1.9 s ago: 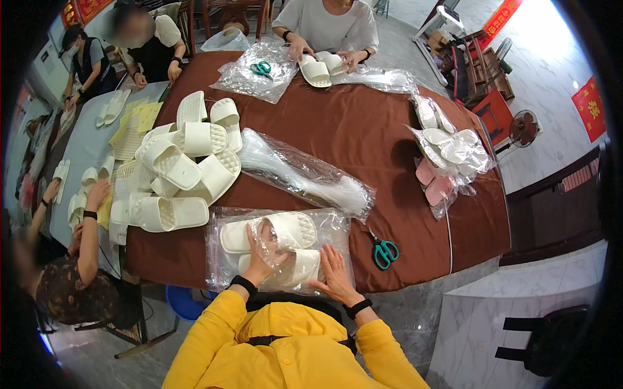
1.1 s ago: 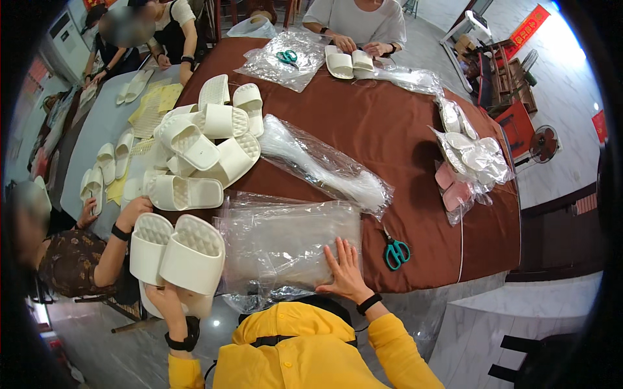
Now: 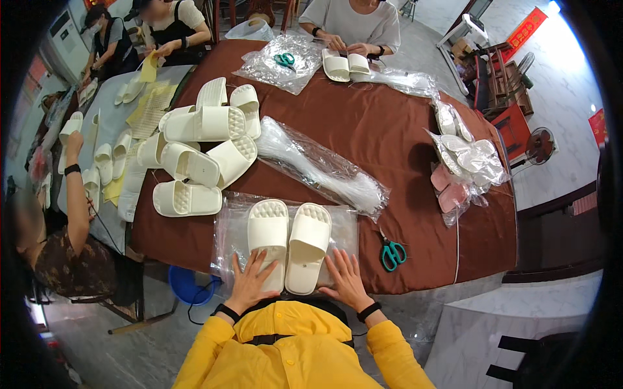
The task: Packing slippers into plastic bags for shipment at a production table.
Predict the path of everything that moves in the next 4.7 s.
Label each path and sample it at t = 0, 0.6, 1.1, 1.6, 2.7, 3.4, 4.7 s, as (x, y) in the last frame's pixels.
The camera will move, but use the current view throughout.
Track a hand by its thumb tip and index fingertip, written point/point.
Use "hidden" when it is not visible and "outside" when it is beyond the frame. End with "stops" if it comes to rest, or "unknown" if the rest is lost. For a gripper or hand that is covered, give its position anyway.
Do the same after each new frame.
thin clear plastic tie: hidden hidden (377, 211) (432, 211) (327, 268) (292, 263) (327, 228)
left hand: (279, 293)/(275, 262) (270, 288)/(275, 258) (269, 288)/(275, 258) (270, 287)/(275, 258) (271, 289)/(270, 284) (274, 298)/(273, 294) (280, 267)/(276, 265)
right hand: (321, 290)/(329, 256) (368, 249)/(368, 241) (376, 212)/(378, 210) (452, 218)/(451, 216) (393, 260)/(395, 258) (310, 261)/(314, 245) (345, 228)/(342, 224)

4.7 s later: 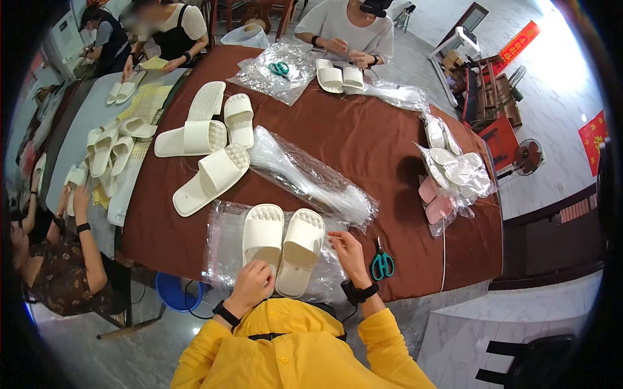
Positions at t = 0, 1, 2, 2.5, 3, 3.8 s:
thin clear plastic tie: (316, 238) (305, 217) (303, 211) (281, 205) (271, 208) (272, 219)
left hand: (270, 276)/(266, 275) (257, 277)/(253, 275) (269, 270)/(266, 268) (271, 268)/(268, 265) (274, 263)/(269, 250) (269, 231)/(272, 216)
right hand: (334, 239)/(330, 234) (310, 218)/(309, 215) (313, 210)/(309, 205) (286, 208)/(287, 202) (279, 206)/(276, 202) (285, 229)/(278, 217)

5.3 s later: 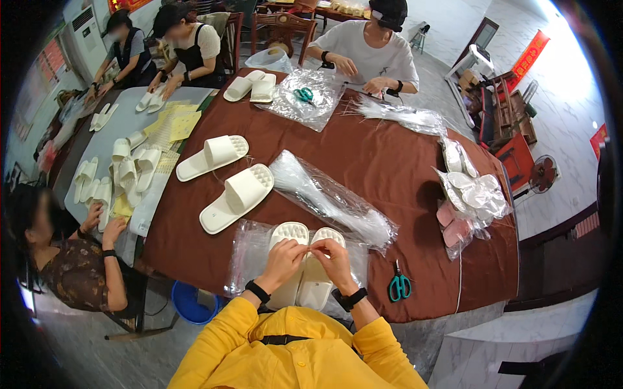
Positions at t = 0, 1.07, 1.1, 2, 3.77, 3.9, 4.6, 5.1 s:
pair of pink slippers: (452, 225) (452, 225) (452, 225) (452, 225) (302, 250) (307, 243) (301, 255) (315, 272)
clear plastic bag: (457, 234) (457, 234) (457, 234) (457, 234) (303, 255) (302, 250) (296, 266) (306, 274)
thin clear plastic tie: (309, 249) (318, 259) (315, 258) hidden hidden hidden hidden hidden
left hand: (304, 252)/(307, 248) (292, 252)/(293, 251) (289, 251)/(290, 250) (278, 279)/(279, 268) (252, 275)/(242, 253) (263, 266)/(254, 242) (240, 249)/(242, 241) (241, 245)/(245, 246)
right hand: (313, 251)/(314, 247) (342, 274)/(346, 261) (342, 280)/(346, 265) (392, 255)/(391, 247) (305, 322)/(302, 319) (293, 331)/(283, 322) (341, 266)/(349, 256) (384, 270)/(375, 266)

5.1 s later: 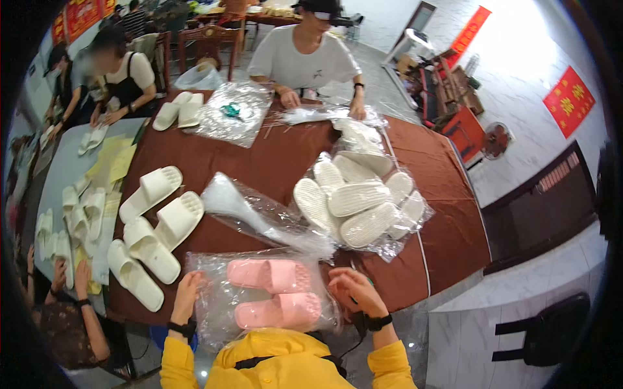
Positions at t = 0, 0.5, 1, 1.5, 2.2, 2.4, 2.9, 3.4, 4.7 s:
pair of pink slippers: (274, 293) (274, 293) (274, 293) (274, 293) (250, 285) (243, 289) stops
clear plastic bag: (263, 297) (258, 296) (266, 292) (257, 294) (157, 274) (151, 273) (175, 260) (180, 272) (240, 283)
bagged pair of white slippers: (378, 224) (369, 226) (356, 255) (360, 257) stops
left hand: (198, 276)/(203, 276) (198, 287)/(197, 280) (205, 283)/(205, 277) (195, 274)/(196, 276) (49, 297)/(42, 276) (62, 297)/(54, 281) (102, 281)/(96, 261) (110, 292)/(105, 271) (167, 217)/(164, 200)
right hand: (342, 278)/(333, 274) (393, 218)/(411, 231) (376, 251)/(388, 245) (347, 291)/(344, 286) (268, 304)/(268, 278) (316, 268)/(322, 249) (253, 273)/(245, 258) (235, 281)/(227, 266) (291, 259)/(270, 242)

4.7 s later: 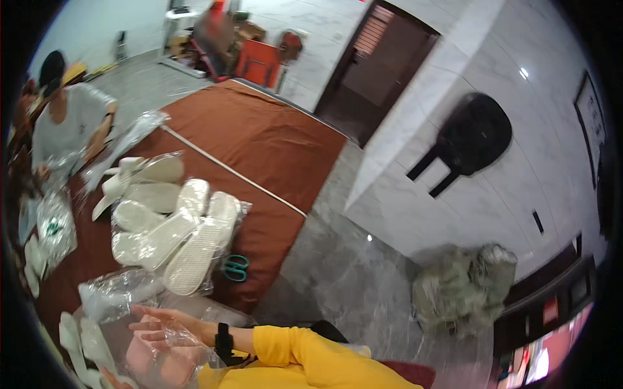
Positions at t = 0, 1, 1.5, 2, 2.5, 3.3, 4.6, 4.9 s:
pair of pink slippers: (161, 358) (161, 358) (161, 358) (155, 356) (126, 268) (189, 333) (176, 337) (142, 351)
clear plastic bag: (165, 350) (191, 350) (196, 347) (190, 350) (188, 340) stops
left hand: (94, 353)/(81, 343) (203, 381)/(179, 364) (211, 376)/(183, 362) (209, 374)/(182, 360) (216, 375)/(190, 358) (218, 386)/(192, 370) (186, 339)/(178, 322) (149, 358)/(135, 346)
right hand: (149, 306)/(133, 306) (188, 309)/(183, 313) (181, 312)/(172, 307) (176, 334)/(161, 337) (186, 238)/(167, 235) (224, 319)/(200, 317) (197, 323)/(185, 314) (203, 322)/(184, 307)

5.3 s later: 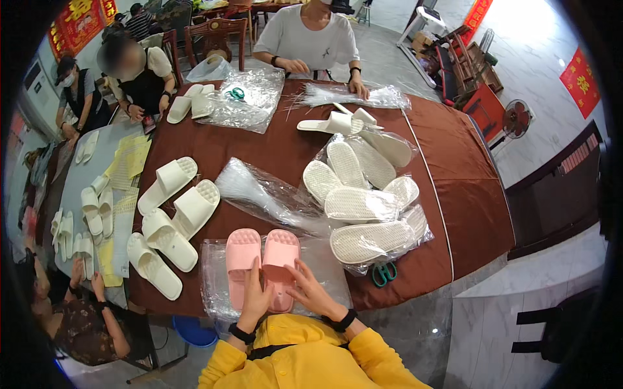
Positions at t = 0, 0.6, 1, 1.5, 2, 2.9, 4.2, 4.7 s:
pair of pink slippers: (262, 266) (259, 259) (163, 237) stops
bagged pair of white slippers: (378, 240) (379, 238) (383, 202) (273, 268) (268, 276) (281, 281) stops
left hand: (273, 284)/(256, 257) (257, 264)/(259, 243) (166, 256)/(157, 236) (196, 275)/(220, 268) (223, 276)/(225, 262) (193, 312)/(187, 295) (254, 326)/(246, 298) (265, 299)/(266, 274)
right hand: (289, 287)/(287, 264) (344, 257)/(339, 234) (405, 200)/(403, 185) (328, 291)/(326, 268) (310, 283)/(309, 256) (317, 294)/(329, 265) (330, 304)/(315, 292) (310, 310)/(314, 267)

